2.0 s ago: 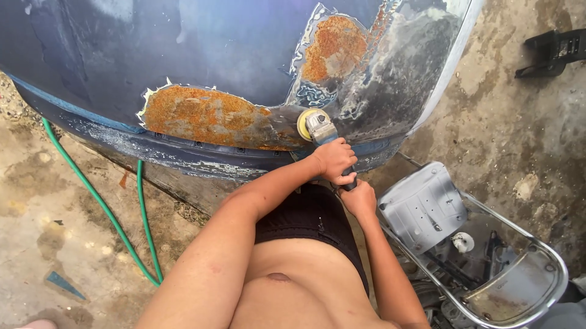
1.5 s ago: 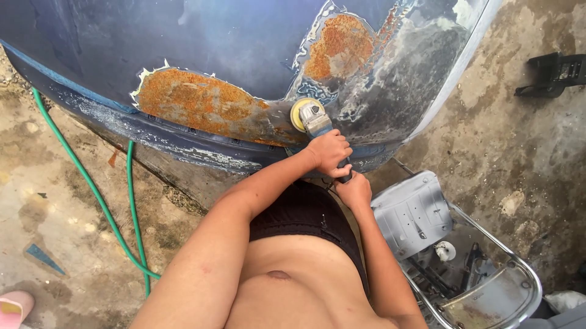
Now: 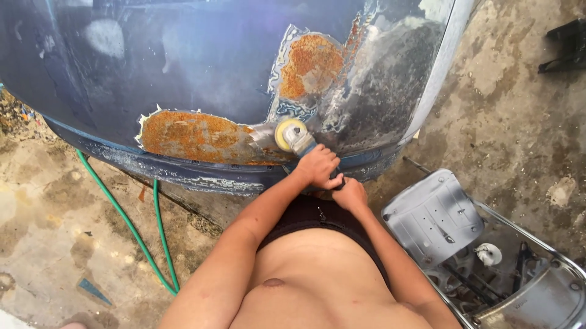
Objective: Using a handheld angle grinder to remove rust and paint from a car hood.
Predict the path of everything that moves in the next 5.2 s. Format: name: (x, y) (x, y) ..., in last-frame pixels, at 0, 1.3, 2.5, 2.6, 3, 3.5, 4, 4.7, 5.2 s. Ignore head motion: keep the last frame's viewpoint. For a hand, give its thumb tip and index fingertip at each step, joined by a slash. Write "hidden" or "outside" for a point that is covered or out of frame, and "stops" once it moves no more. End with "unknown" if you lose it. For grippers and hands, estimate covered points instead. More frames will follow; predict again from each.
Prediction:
blue angle grinder with yellow disc: (308, 149) (320, 141) (313, 139) (314, 137) (309, 142) (310, 138) (311, 145) (314, 144) (319, 140)
left hand: (342, 177)/(332, 166) (349, 172)/(341, 161) (342, 169)/(334, 156) (342, 169)/(333, 156) (339, 172)/(330, 160) (340, 167)/(332, 154) (342, 176)/(333, 163) stops

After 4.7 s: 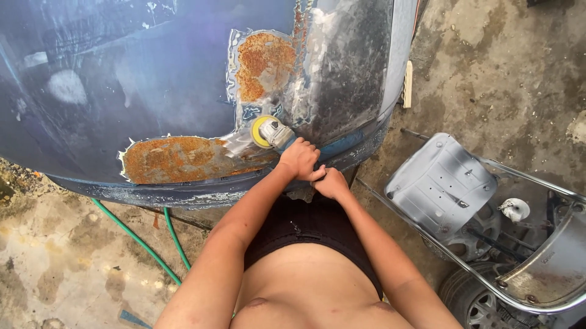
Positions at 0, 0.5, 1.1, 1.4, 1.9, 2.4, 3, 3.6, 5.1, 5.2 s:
blue angle grinder with yellow disc: (287, 143) (292, 138) (288, 140) (290, 143) (292, 134) (282, 146) (289, 148) (334, 153) (316, 154) (318, 152)
left hand: (323, 170)/(312, 159) (324, 169)/(315, 158) (323, 169)/(312, 156) (325, 172)/(314, 159) (323, 166)/(313, 153) (319, 168)/(307, 162) (312, 140)/(292, 150) (358, 158)/(343, 159) (332, 162)/(320, 159) (334, 162)/(322, 159)
right hand: (314, 183)/(315, 180) (312, 180)/(314, 180) (316, 178)/(316, 177) (319, 180)/(318, 180) (314, 177)/(315, 176) (314, 182)/(316, 185) (306, 185)/(312, 183) (353, 188)/(354, 204) (317, 194)/(316, 211) (315, 192)/(314, 211)

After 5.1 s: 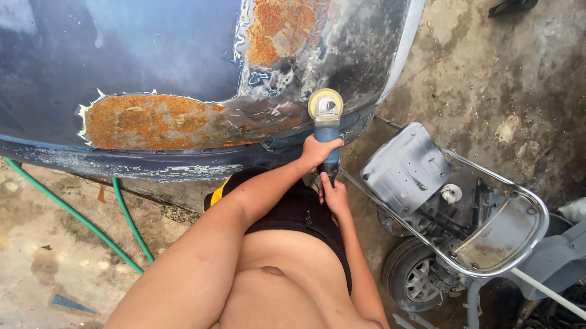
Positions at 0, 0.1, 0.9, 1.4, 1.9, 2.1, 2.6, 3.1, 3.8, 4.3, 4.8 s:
blue angle grinder with yellow disc: (327, 133) (329, 131) (327, 131) (332, 134) (326, 134) (324, 136) (330, 134) (320, 130) (319, 134) (313, 139) (314, 139)
left hand: (348, 142)/(329, 138) (350, 142)/(330, 137) (347, 141)/(326, 135) (349, 145)/(330, 138) (345, 146)/(327, 139) (344, 147)/(325, 141) (348, 146)/(330, 139) (341, 142)/(323, 135) (339, 145)/(320, 138) (335, 149)/(315, 142) (335, 150)/(315, 143)
right hand: (322, 172)/(320, 190) (321, 171)/(317, 189) (316, 170)/(314, 188) (318, 171)/(313, 190) (316, 172)/(313, 189) (314, 175)/(312, 190) (317, 173)/(315, 189) (313, 172)/(313, 187) (313, 175)/(313, 191) (309, 180)/(311, 193) (310, 179)/(310, 193)

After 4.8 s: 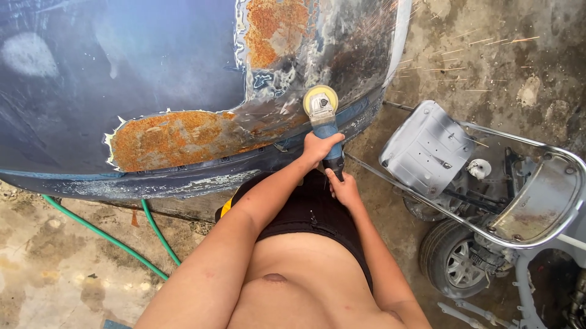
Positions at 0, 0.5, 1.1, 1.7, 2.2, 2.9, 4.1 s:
blue angle grinder with yellow disc: (326, 130) (330, 126) (326, 130) (352, 108) (350, 109) (346, 102) (347, 96)
left hand: (348, 136)/(327, 133) (351, 131)/(331, 129) (350, 132)/(328, 134) (373, 111)/(347, 115) (374, 109)/(352, 112) (370, 96)/(349, 105) (374, 86)/(352, 101)
right hand: (328, 170)/(331, 184) (331, 167)/(332, 181) (337, 168)/(341, 182) (357, 149)/(359, 167) (367, 148)/(377, 168) (371, 137)/(387, 156) (370, 132)/(383, 152)

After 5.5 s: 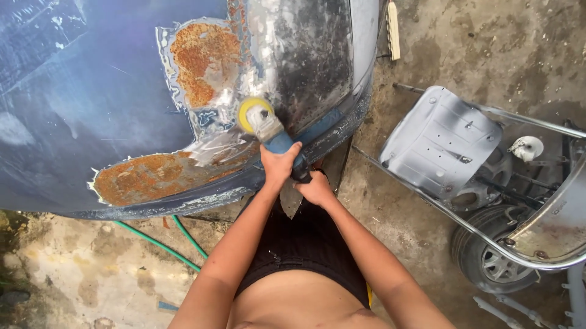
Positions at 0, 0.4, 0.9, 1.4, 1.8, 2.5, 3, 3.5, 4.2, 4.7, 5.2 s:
blue angle grinder with yellow disc: (277, 140) (281, 133) (277, 132) (287, 136) (284, 134) (288, 129) (300, 140) (297, 132) (301, 133) (295, 143) (299, 143)
left hand: (303, 143)/(275, 142) (309, 136)/(280, 137) (306, 130)/(277, 135) (319, 134)/(288, 137) (315, 129)/(283, 134) (319, 129)/(290, 132) (330, 141)/(305, 142) (325, 134)/(302, 132) (321, 137)/(299, 138) (314, 151)/(294, 150) (315, 154)/(295, 150)
right hand: (295, 183)/(300, 188) (301, 179)/(305, 182) (303, 178)/(306, 179) (318, 179)/(320, 183) (317, 175)/(320, 177) (323, 174)/(323, 174) (327, 188)/(331, 186) (320, 180)/(323, 180) (327, 182)/(328, 186) (322, 195)/(325, 200) (319, 195)/(322, 201)

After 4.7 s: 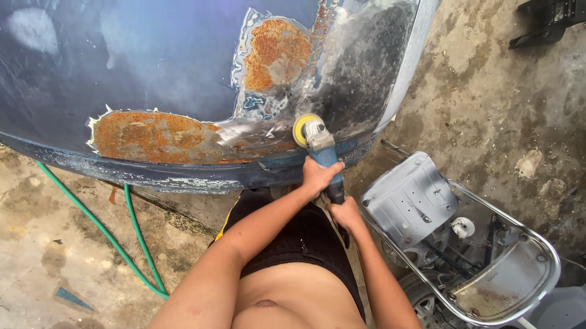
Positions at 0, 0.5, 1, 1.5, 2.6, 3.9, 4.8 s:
blue angle grinder with yellow disc: (323, 154) (325, 155) (318, 158) (309, 156) (313, 155) (285, 148) (283, 153)
left hand: (344, 165)/(319, 160) (342, 169)/(318, 161) (337, 167)/(311, 161) (339, 162)/(313, 159) (341, 156)/(313, 156) (306, 162)/(281, 148) (302, 172)/(282, 153)
right hand: (329, 208)/(331, 213) (325, 208)/(326, 213) (321, 208)/(325, 212) (322, 203)/(325, 203) (332, 197)/(333, 197) (282, 193)/(282, 197) (262, 190)/(262, 194)

